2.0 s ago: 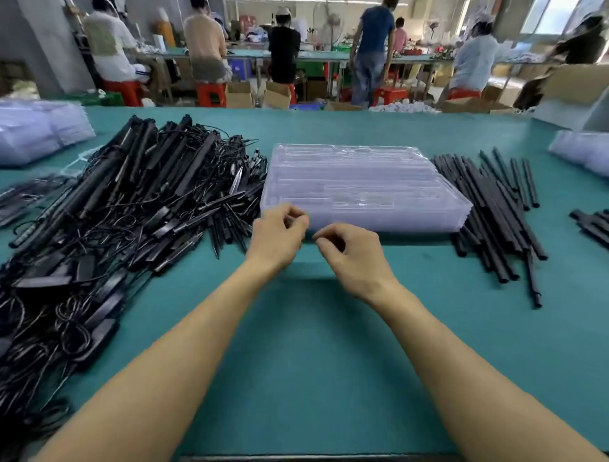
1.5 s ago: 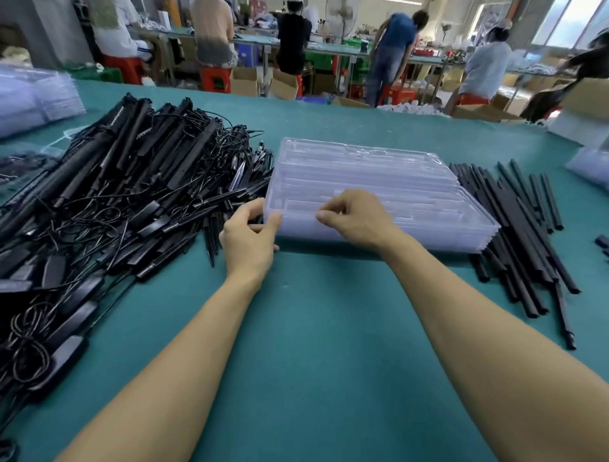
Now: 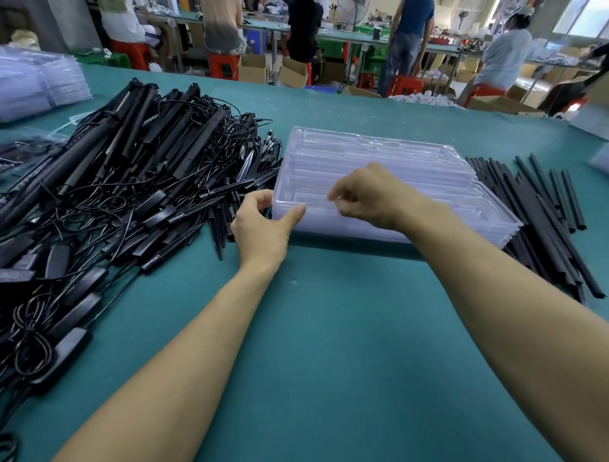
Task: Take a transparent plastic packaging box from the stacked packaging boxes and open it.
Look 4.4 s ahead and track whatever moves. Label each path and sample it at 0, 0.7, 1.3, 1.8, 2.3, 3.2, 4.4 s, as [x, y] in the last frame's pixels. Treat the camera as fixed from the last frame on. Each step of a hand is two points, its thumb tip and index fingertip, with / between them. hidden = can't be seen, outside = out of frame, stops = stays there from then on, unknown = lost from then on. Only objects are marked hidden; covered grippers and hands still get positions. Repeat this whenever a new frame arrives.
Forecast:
clear plastic clamshell packaging box: [385, 176] [385, 176] [387, 174] [388, 173] [384, 172] [387, 173] [393, 150]
left hand: [301, 203]/[273, 191] [295, 201]/[276, 193] [293, 195]/[280, 188] [293, 192]/[276, 186] [293, 194]/[278, 190] [287, 196]/[277, 184] [296, 201]/[298, 190]
right hand: [339, 199]/[328, 199] [310, 190]/[310, 199] [308, 188]/[306, 194] [301, 190]/[304, 196] [305, 188]/[309, 199] [295, 183]/[307, 185] [345, 80]/[359, 93]

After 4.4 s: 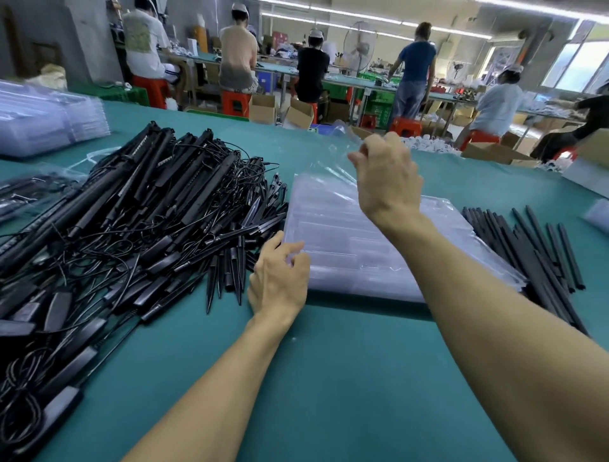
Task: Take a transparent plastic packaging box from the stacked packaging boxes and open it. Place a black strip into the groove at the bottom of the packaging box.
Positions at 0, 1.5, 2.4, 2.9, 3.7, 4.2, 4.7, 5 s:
clear plastic clamshell packaging box: [395, 210] [348, 392] [365, 388] [366, 383] [369, 362] [379, 373] stops
long black rod: hidden hidden hidden hidden [484, 230] [338, 297] [258, 249] [377, 250]
left hand: [299, 252]/[302, 240] [260, 315]/[233, 261] [282, 311]/[262, 270] [281, 311]/[267, 277] [287, 276]/[275, 251] [336, 304]/[335, 311] [284, 250]/[299, 265] [382, 255]/[382, 242]
right hand: [351, 146]/[363, 157] [369, 335]/[368, 352] [536, 323]/[538, 323] [504, 296]/[502, 290] [529, 275]/[522, 260] [453, 326]/[441, 322] [417, 360]/[415, 356] [447, 325]/[432, 328]

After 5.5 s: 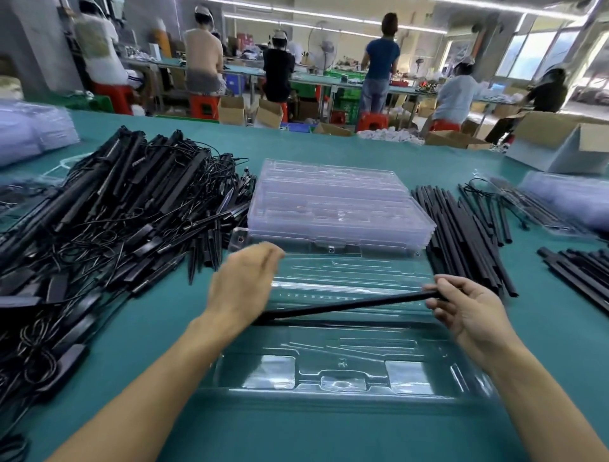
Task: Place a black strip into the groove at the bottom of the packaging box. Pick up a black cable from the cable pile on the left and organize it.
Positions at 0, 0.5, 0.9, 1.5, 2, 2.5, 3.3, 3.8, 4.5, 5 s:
long black rod: [350, 305] [334, 310] [335, 302] [335, 313] [335, 315] stops
short black pointed stake: hidden hidden hidden hidden hidden hidden [319, 251] [378, 344] [380, 346] [364, 333]
black folding light bars with cable: hidden hidden hidden hidden hidden hidden hidden hidden [180, 180] [201, 177]
left hand: [275, 250]/[282, 256] [213, 264]/[217, 278] [231, 271]/[223, 270] [250, 296]/[225, 264] [251, 300]/[229, 272] [225, 246]/[207, 243] [300, 256]/[301, 255] [355, 329]/[345, 331] [305, 268]/[294, 278] unknown
right hand: [438, 281]/[433, 277] [428, 287]/[426, 287] [427, 287]/[426, 286] [419, 313]/[415, 306] [428, 323]/[420, 317] [417, 318]/[419, 323] [403, 284]/[402, 262] [400, 352]/[393, 344] [400, 360]/[384, 340] unknown

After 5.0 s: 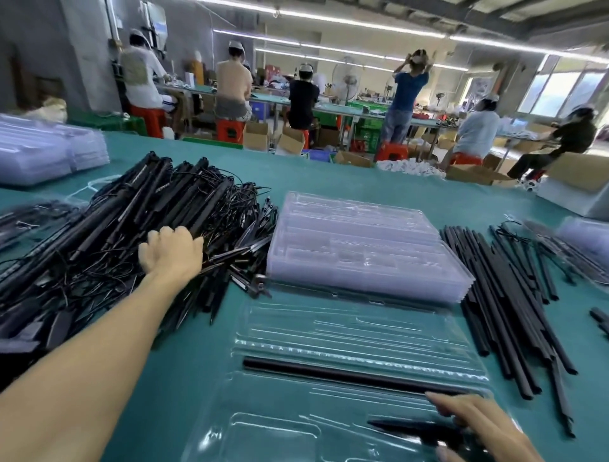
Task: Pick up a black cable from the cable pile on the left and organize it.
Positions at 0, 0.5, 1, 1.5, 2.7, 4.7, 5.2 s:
short black pointed stake: [405, 428] [383, 426] stops
black folding light bars with cable: [228, 222] [258, 225] [297, 230] [321, 207] [226, 250] [224, 267] [224, 267]
black folding light bars with cable: hidden hidden hidden hidden [55, 234] [97, 223] [172, 190]

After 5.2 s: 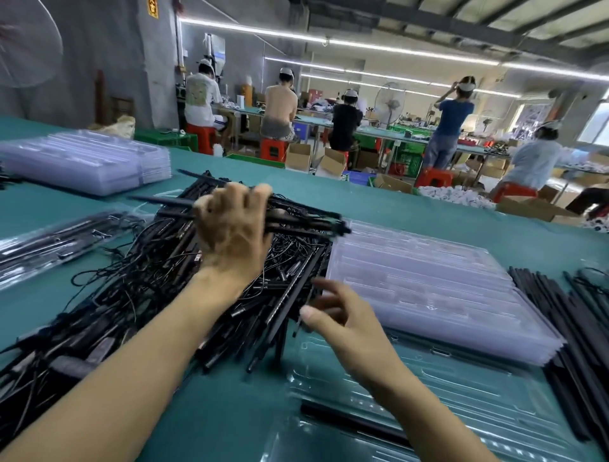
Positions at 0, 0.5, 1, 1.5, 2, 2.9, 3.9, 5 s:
black folding light bars with cable: [247, 217] [398, 253] [606, 283] [537, 394] [457, 375] [468, 377] [515, 336] [354, 297]
left hand: [264, 225]/[259, 190] [347, 274]/[372, 231] [284, 225]/[257, 281] [445, 218]/[414, 237] [377, 296]/[389, 274] [374, 242]/[358, 253] [412, 360]/[388, 338] [290, 298]/[259, 342]
right hand: [296, 307]/[304, 277] [429, 230]/[409, 232] outside/[607, 251] [458, 266]/[403, 289] [432, 263]/[440, 270] [400, 251]/[381, 261] [504, 278]/[485, 259] [587, 307]/[577, 305]

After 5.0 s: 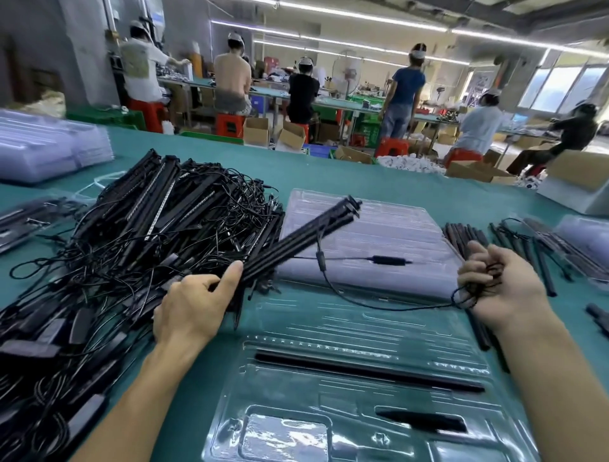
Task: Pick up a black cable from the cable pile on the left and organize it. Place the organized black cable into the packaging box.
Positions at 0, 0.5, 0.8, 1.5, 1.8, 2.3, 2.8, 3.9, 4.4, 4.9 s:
black folding light bars with cable: [281, 250] [309, 242] [343, 242] [340, 356] [341, 380] [350, 390] [358, 392] [358, 397] [363, 398] [365, 400]
left hand: [236, 263]/[214, 306] [262, 270]/[243, 312] [303, 290]/[297, 304] [307, 335]/[306, 324] [311, 373]/[311, 358] [311, 391]/[314, 369] [320, 403]/[314, 387] [316, 408]/[304, 394] [319, 408]/[323, 374] [320, 409]/[320, 382]
right hand: [478, 243]/[474, 243] [364, 256]/[356, 250] [315, 258]/[326, 257] [383, 373]/[360, 340] [377, 400]/[354, 360] [397, 394]/[370, 369] [419, 384]/[393, 371] [418, 382]/[417, 384] [459, 407]/[450, 406] [465, 408]/[453, 404]

